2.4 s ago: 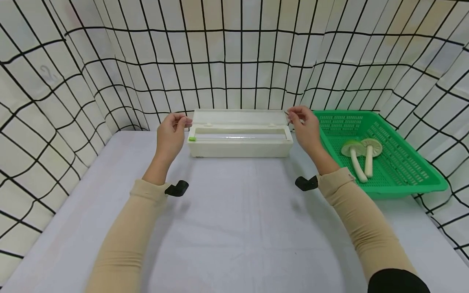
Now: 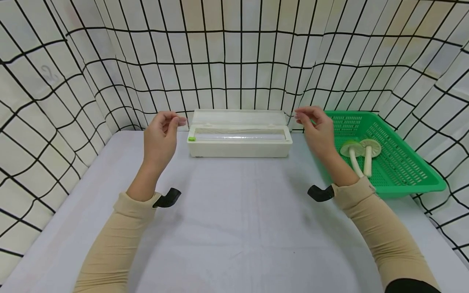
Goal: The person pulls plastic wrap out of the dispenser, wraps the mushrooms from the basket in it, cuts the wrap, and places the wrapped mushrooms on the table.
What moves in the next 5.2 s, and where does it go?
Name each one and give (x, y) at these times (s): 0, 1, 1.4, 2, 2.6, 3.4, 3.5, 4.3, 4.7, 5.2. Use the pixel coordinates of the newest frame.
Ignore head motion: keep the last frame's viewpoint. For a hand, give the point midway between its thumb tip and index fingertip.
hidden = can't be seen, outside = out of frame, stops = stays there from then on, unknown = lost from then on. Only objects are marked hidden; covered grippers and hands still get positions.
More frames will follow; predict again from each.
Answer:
clear plastic wrap sheet: (240, 127) (240, 128) (240, 129) (240, 131) (240, 135) (241, 144) (241, 146) (240, 161) (240, 167) (241, 171)
left hand: (171, 119) (166, 119) (165, 121) (163, 126) (161, 132) (159, 148) (159, 151) (167, 176) (172, 182) (177, 185)
right hand: (288, 113) (291, 117) (293, 119) (296, 126) (299, 133) (301, 152) (301, 156) (297, 185) (292, 196) (285, 204)

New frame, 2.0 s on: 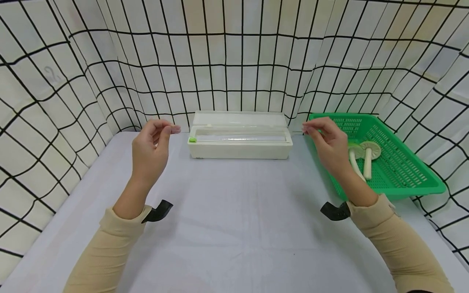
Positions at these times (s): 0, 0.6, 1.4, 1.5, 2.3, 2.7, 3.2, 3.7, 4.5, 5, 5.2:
clear plastic wrap sheet: (241, 133) (241, 136) (242, 145) (242, 147) (241, 162) (241, 168) (241, 172) stops
left hand: (164, 127) (163, 133) (160, 149) (160, 152) (168, 176) (173, 183) (178, 186) (183, 189) (186, 190) stops
right hand: (296, 127) (299, 135) (301, 153) (301, 157) (297, 186) (292, 197) (286, 206) (279, 212) (276, 213) (274, 214) (274, 209)

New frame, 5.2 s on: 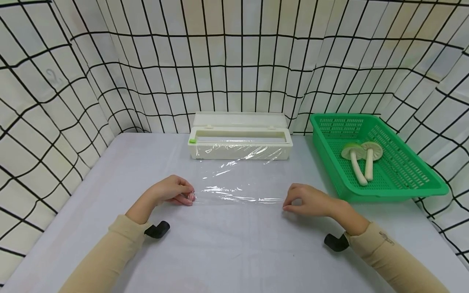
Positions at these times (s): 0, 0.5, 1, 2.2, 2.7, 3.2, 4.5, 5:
right hand: (274, 210) (279, 212) (276, 209) (300, 182) (326, 168) (335, 161) unknown

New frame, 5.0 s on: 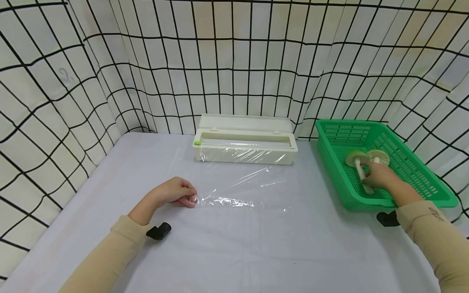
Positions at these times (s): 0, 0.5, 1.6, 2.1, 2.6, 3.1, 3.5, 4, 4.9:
green-capped mushroom with curved stem: (360, 169) (356, 169) (369, 146) (361, 145) (333, 145) (303, 151) (278, 161) (254, 170) (236, 182)
right hand: (350, 172) (352, 172) (362, 153) (354, 152) (327, 151) (300, 159) (277, 167) (256, 176) (239, 184)

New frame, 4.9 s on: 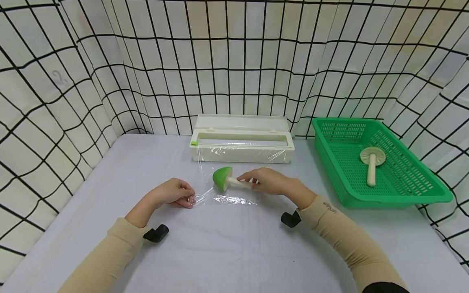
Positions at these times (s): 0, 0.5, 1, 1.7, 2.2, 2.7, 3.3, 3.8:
green-capped mushroom with curved stem: (233, 181) (233, 183) (234, 186) (233, 185) (233, 185) (233, 185) (233, 194) (234, 188)
left hand: (187, 195) (188, 194) (189, 196) (187, 203) (187, 207) (184, 209) (180, 209) (182, 205)
right hand: (236, 183) (238, 186) (244, 188) (274, 210) (276, 215) (276, 212) (280, 215) (280, 209)

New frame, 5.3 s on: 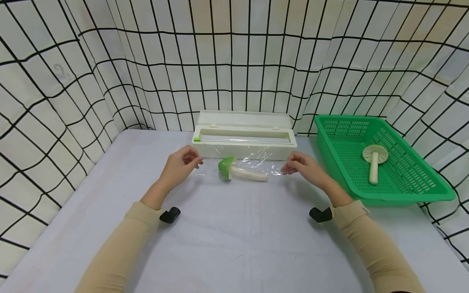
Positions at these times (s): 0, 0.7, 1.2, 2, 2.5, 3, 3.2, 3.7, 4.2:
clear plastic wrap sheet: (243, 163) (243, 161) (244, 160) (244, 160) (244, 159) (243, 157) (244, 157) (244, 155) (244, 153)
green-capped mushroom with curved stem: (238, 172) (239, 170) (238, 167) (239, 165) (239, 165) (239, 165) (239, 166) (239, 163) (239, 160)
left hand: (192, 159) (195, 156) (198, 157) (213, 163) (214, 162) stops
right hand: (278, 164) (273, 156) (271, 155) (272, 157) (261, 162) (245, 171) (246, 171) (247, 168) (248, 163)

